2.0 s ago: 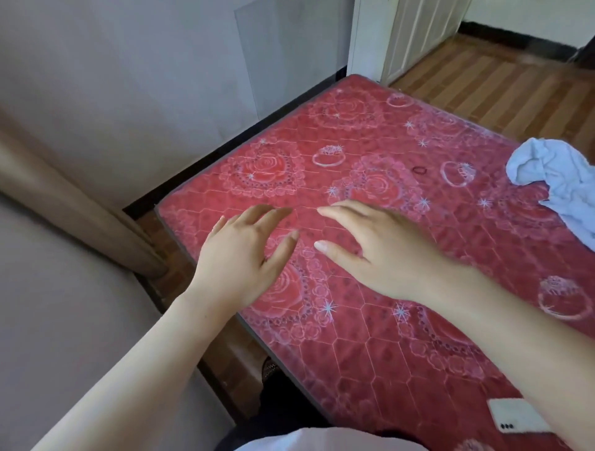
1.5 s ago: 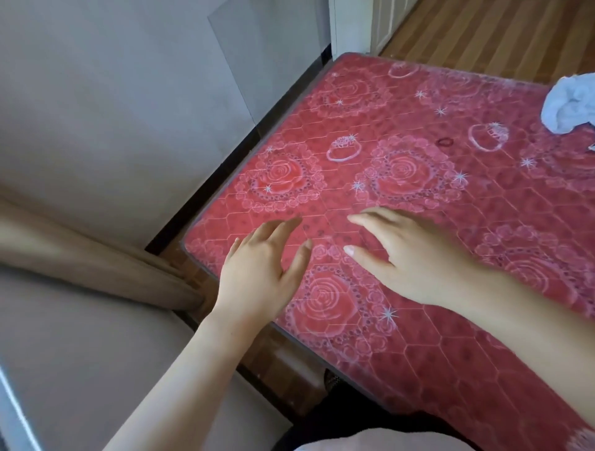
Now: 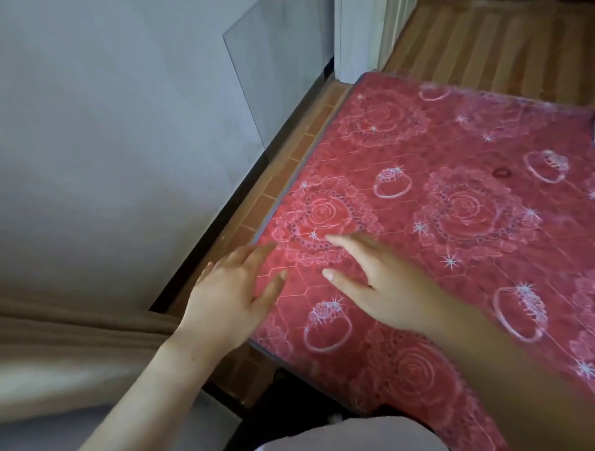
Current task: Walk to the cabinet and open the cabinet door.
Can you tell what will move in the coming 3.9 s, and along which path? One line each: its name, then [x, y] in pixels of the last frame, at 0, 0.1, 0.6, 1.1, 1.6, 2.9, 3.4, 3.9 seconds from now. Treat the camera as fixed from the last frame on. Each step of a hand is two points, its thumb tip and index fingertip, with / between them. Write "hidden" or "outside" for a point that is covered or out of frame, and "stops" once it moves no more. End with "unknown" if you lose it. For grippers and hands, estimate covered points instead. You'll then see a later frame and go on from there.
left hand: [289, 269]/[280, 241] [268, 250]/[265, 226] [170, 190]/[187, 171] [96, 166]/[112, 154] [37, 114]/[63, 105] outside outside outside
right hand: [322, 268]/[319, 227] [300, 259]/[299, 217] [179, 206]/[203, 177] [119, 179]/[133, 149] [67, 131]/[84, 111] [246, 5]/outside outside outside

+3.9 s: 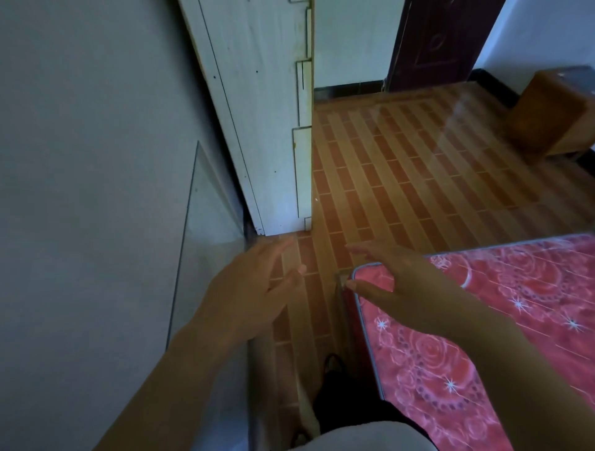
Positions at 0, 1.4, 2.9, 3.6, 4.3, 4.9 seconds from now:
left hand: [307, 265]/[300, 230] [367, 49]/[374, 46] outside outside outside outside
right hand: [347, 282]/[337, 241] [374, 65]/[380, 56] outside outside outside outside

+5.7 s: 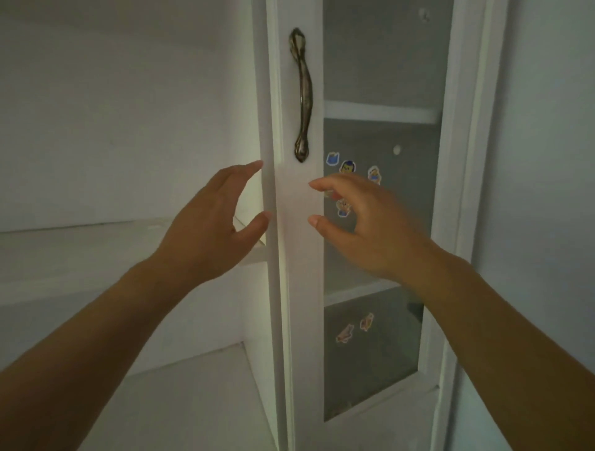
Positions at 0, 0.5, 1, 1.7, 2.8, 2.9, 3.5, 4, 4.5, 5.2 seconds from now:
white cabinet door with glass pane: [377, 158] [377, 158] [369, 87] [351, 81] [377, 92] [386, 89] [381, 93] [391, 95] [427, 88] [526, 107]
left hand: [270, 210]/[261, 155] [264, 133]/[242, 79] [269, 131]/[254, 79] [261, 147]/[249, 105] [266, 162]/[249, 107] [265, 161]/[248, 106] [257, 150]/[249, 102] [256, 95]/[250, 40] [360, 14]/outside outside
right hand: [307, 213]/[306, 179] [301, 127]/[319, 76] [288, 113]/[301, 77] [287, 111]/[304, 65] [315, 104]/[325, 56] [325, 101]/[335, 50] [308, 106]/[327, 51] [322, 103]/[340, 46] [382, 88]/[401, 18] outside

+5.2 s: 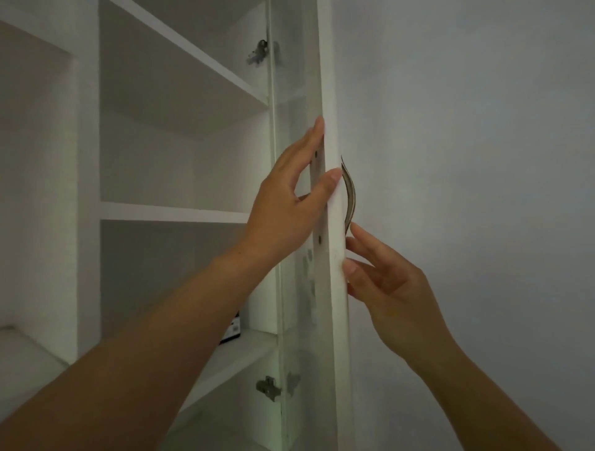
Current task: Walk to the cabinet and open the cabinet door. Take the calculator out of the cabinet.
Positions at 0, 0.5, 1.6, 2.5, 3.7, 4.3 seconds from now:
white cabinet door with glass pane: [305, 223] [332, 234] [351, 228] [317, 186] stops
left hand: [338, 165]/[320, 112] [425, 185]/[403, 140] [460, 248]/[452, 210] [448, 253]/[432, 220] [205, 238]/[213, 211] [207, 195]/[206, 180]
right hand: [347, 265]/[346, 221] [421, 309]/[420, 261] [458, 339]/[467, 302] [476, 310]/[484, 284] [232, 243]/[233, 220] [238, 192]/[235, 182]

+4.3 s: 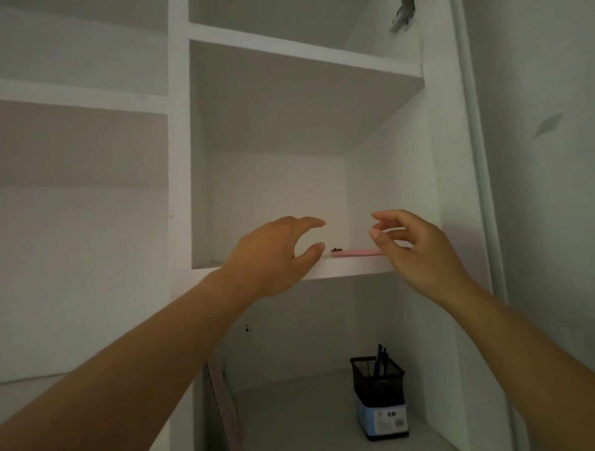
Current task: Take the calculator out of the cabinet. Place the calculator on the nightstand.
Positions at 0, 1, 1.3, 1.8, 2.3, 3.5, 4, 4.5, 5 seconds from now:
pink calculator: [358, 252] [358, 250] [355, 251] [364, 250] [365, 262] outside outside hidden hidden
left hand: [324, 240]/[327, 215] [324, 241]/[325, 217] [329, 244]/[330, 242] [331, 252]/[330, 261] [336, 256]/[340, 243] outside outside unknown
right hand: [373, 227]/[370, 212] [364, 245]/[354, 246] [363, 255]/[354, 247] [379, 260]/[365, 248] [379, 274]/[371, 254] outside outside unknown

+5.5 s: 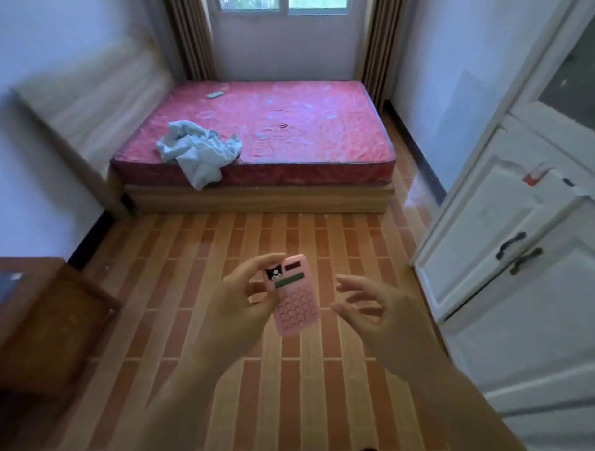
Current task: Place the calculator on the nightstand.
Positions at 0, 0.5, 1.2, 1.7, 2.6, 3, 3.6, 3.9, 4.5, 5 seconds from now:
pink calculator: [292, 295] [203, 206] [106, 161] [17, 141] outside outside outside outside outside outside
left hand: [283, 292]/[290, 261] [202, 208]/[197, 184] [102, 161]/[92, 145] [14, 143]/[2, 127] outside outside outside outside outside outside
right hand: [332, 306]/[332, 272] [231, 210]/[229, 191] [129, 158]/[121, 148] [38, 134]/[29, 127] outside outside outside outside outside outside

